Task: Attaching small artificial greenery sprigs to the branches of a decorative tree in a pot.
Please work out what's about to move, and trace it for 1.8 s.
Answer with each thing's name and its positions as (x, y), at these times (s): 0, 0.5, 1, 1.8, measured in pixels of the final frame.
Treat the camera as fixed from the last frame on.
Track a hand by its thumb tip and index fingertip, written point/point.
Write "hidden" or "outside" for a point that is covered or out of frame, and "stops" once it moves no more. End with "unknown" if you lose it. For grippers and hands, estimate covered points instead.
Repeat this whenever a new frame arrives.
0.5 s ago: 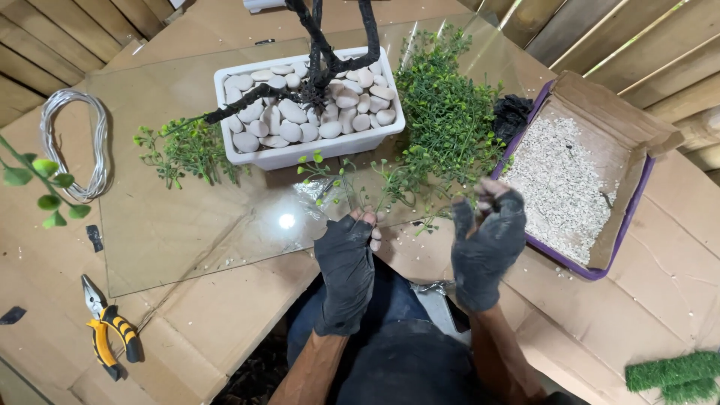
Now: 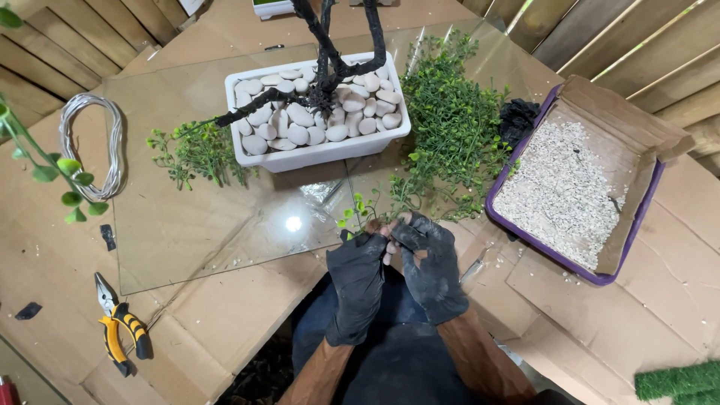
small artificial greenery sprig: (359, 215) (342, 193) (351, 186) (368, 175)
small artificial greenery sprig: (403, 197) (379, 155) hidden hidden
left hand: (380, 233)/(383, 232) (370, 227)/(364, 223) (394, 193)/(393, 195) (352, 225)/(341, 218)
right hand: (395, 231)/(392, 220) (383, 191)/(371, 199) (447, 212)/(462, 203) (388, 206)/(393, 209)

